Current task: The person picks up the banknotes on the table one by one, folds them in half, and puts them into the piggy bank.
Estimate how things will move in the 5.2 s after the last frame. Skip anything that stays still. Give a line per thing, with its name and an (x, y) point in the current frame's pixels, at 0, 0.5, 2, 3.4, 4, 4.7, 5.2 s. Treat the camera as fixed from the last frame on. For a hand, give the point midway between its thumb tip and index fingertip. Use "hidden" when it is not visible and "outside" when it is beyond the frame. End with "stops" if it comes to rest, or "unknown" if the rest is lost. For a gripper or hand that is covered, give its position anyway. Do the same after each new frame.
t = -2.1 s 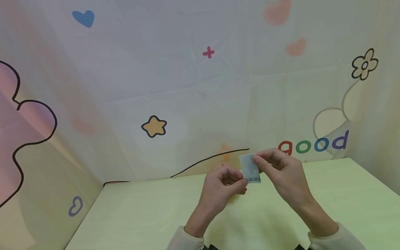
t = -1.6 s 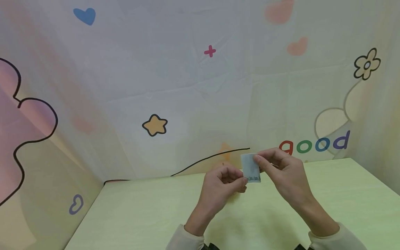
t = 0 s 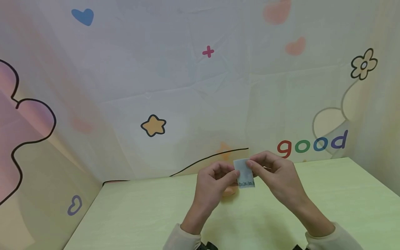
blue banknote: (244, 173) (243, 175) (246, 175) (244, 179) (244, 179) (241, 181) (243, 182)
right hand: (247, 161) (245, 163) (245, 163) (241, 167) stops

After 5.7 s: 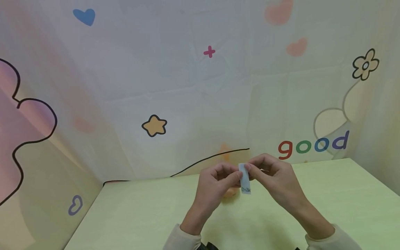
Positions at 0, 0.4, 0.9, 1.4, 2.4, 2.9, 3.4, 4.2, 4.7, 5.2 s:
blue banknote: (244, 178) (242, 179) (246, 175) (245, 175) (248, 172) (249, 172) (250, 169) stops
left hand: (241, 171) (240, 171) (243, 173) (242, 173) (245, 175) (245, 177) stops
right hand: (245, 164) (243, 166) (246, 163) (246, 163) (249, 161) (251, 160) (253, 158) stops

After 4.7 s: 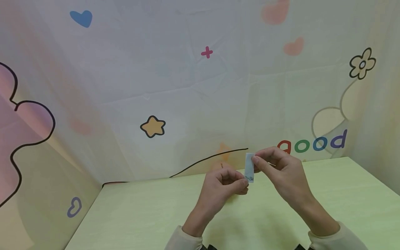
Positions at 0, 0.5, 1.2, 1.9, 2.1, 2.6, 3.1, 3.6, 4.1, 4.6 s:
blue banknote: (249, 168) (248, 168) (243, 157) (234, 147) (231, 145) (227, 147) (225, 150) (225, 155) stops
left hand: (246, 178) (244, 179) (222, 163) (214, 160) (214, 163) (217, 167) stops
right hand: (253, 157) (252, 157) (249, 149) (239, 140) (237, 139) (231, 143) (229, 144) (228, 148) stops

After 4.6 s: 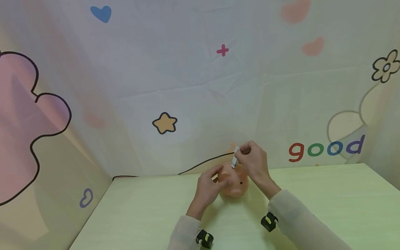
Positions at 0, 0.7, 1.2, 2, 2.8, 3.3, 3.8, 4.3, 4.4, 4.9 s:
blue banknote: (235, 157) (235, 157) (234, 158) (235, 157) (233, 159) (233, 159) (233, 162) stops
right hand: (238, 150) (237, 150) (236, 150) (237, 151) (235, 153) (234, 152) (234, 155) (233, 158) stops

